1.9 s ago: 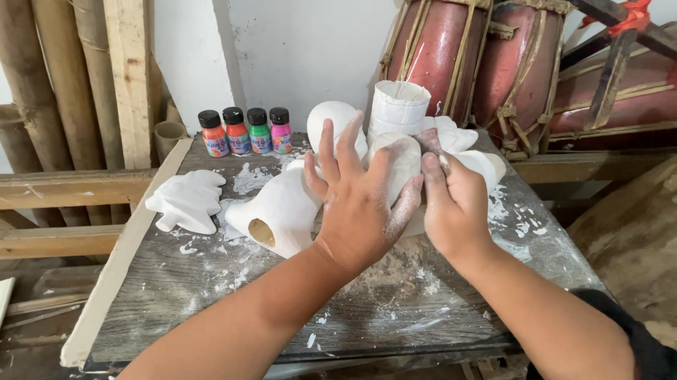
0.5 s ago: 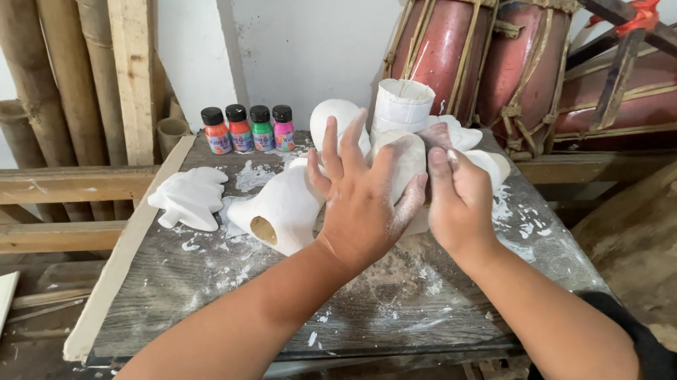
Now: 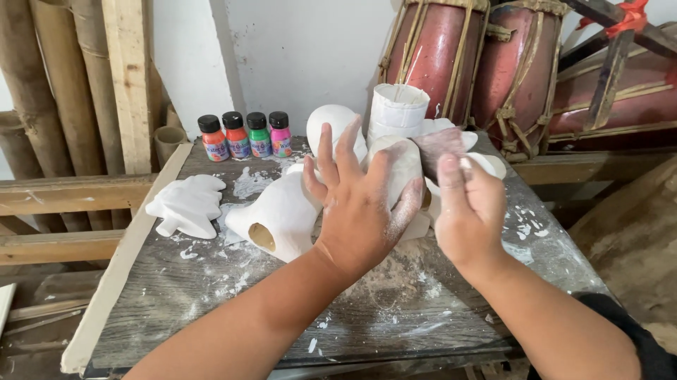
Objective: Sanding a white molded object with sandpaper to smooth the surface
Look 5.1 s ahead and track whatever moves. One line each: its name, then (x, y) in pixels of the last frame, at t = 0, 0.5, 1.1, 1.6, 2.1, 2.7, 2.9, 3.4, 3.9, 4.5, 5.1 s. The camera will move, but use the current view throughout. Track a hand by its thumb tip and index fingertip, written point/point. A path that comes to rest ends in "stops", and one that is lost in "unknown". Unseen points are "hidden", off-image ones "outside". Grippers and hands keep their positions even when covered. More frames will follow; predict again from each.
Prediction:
right hand: (448, 162)/(451, 205) (430, 160)/(410, 160) (432, 160)/(424, 184) (431, 156)/(431, 190) (458, 163)/(462, 206) (456, 162)/(465, 205) (431, 155)/(421, 180) (429, 153)/(414, 170) (448, 152)/(458, 191) (435, 157)/(442, 194) (434, 158)/(440, 193)

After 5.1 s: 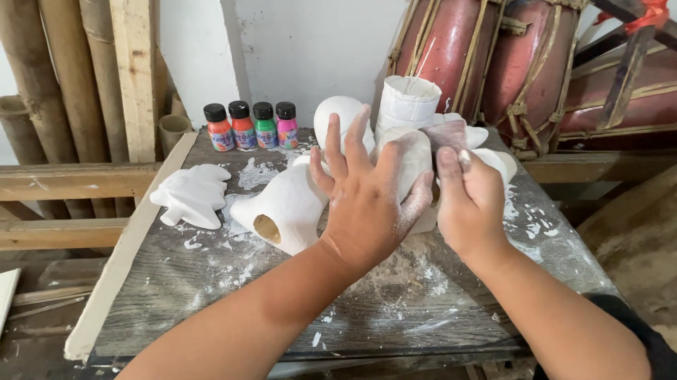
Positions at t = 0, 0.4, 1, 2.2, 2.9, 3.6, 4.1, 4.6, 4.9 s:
right hand: (447, 152)/(451, 188) (443, 149)/(434, 179) (456, 154)/(467, 197) (461, 155)/(471, 199) (456, 150)/(459, 191) (446, 147)/(458, 186) (454, 151)/(463, 193) (458, 153)/(469, 195) (463, 153)/(469, 195)

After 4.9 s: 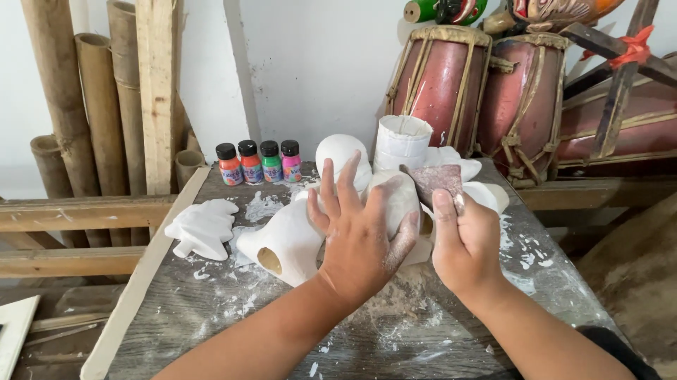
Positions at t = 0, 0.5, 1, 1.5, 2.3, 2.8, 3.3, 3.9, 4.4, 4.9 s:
off-white molded torso piece: (396, 210) (397, 212) (394, 208) (394, 207) (401, 208) (391, 209) (394, 207) (400, 206) (395, 214) (411, 224)
reddish-brown sandpaper: (436, 185) (437, 190) (428, 183) (422, 186) (446, 166) (449, 172) (455, 163) (435, 170) (429, 168) (450, 159)
left hand: (413, 220)/(393, 186) (412, 223)/(387, 200) (414, 222)/(388, 196) (413, 213)/(386, 193) (434, 223)/(396, 180) (396, 206)/(374, 163) (416, 217)/(374, 162) (411, 216)/(382, 152) (427, 220)/(370, 160) (429, 243)/(407, 180)
right hand: (441, 196)/(451, 233) (444, 203)/(449, 241) (427, 195)/(427, 224) (421, 198)/(429, 225) (468, 159)/(458, 180) (463, 170)/(459, 192) (450, 169)/(453, 167) (429, 182)/(431, 189) (416, 170)/(429, 183) (440, 161)/(444, 172)

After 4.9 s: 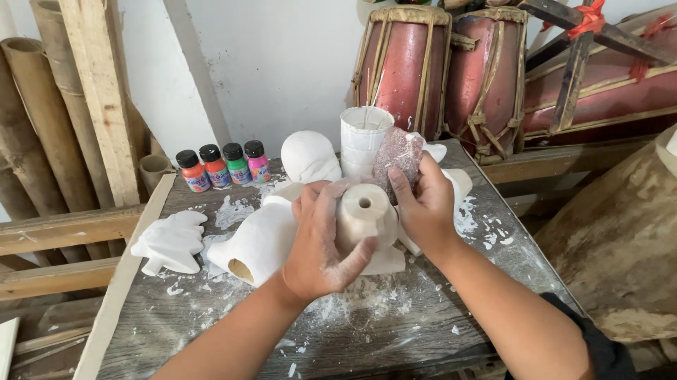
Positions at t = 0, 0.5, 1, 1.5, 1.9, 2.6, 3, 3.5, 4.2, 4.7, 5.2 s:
off-white molded torso piece: (363, 228) (362, 225) (358, 223) (354, 221) stops
reddish-brown sandpaper: (398, 159) (391, 163) (396, 165) (400, 164) (377, 197) (382, 185) (380, 178) (376, 180) (384, 183) (385, 184) (390, 189)
left hand: (380, 246)/(357, 185) (396, 235)/(348, 181) (378, 235)/(343, 176) (380, 223)/(343, 193) (374, 219)/(348, 182) (377, 221)/(350, 184) (375, 221)/(350, 183) (376, 222)/(350, 183) (376, 222)/(350, 186) stops
right hand: (388, 163)/(393, 172) (384, 166)/(390, 175) (395, 169)/(400, 171) (394, 172)/(403, 165) (380, 209)/(366, 185) (386, 184)/(382, 206) (380, 182)/(380, 206) (374, 177)/(378, 205) (380, 188)/(376, 207) (378, 188)/(366, 196) (397, 198)/(377, 183)

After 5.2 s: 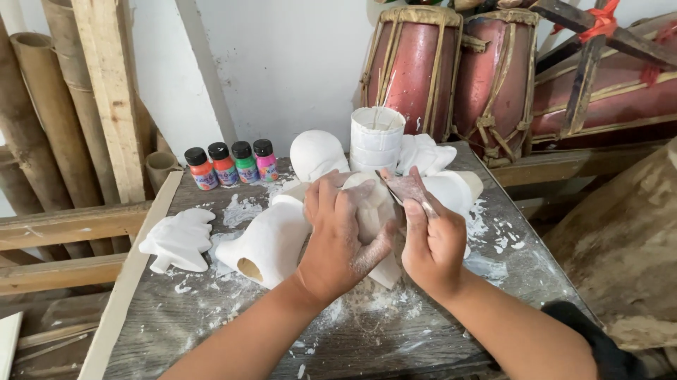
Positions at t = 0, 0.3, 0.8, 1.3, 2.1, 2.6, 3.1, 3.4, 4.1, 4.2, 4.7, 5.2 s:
reddish-brown sandpaper: (407, 190) (401, 187) (406, 192) (403, 188) (403, 189) (399, 184) (393, 182) (396, 180) (392, 180) stops
right hand: (415, 199)/(393, 184) (400, 188)/(385, 190) (412, 203)/(394, 180) (409, 200)/(391, 182) (410, 192)/(384, 183) (407, 192)/(386, 187) (396, 184)/(388, 196) (399, 192)/(387, 204) (395, 192)/(390, 209) (393, 192)/(386, 210) (395, 191)/(393, 213) (396, 191)/(397, 213)

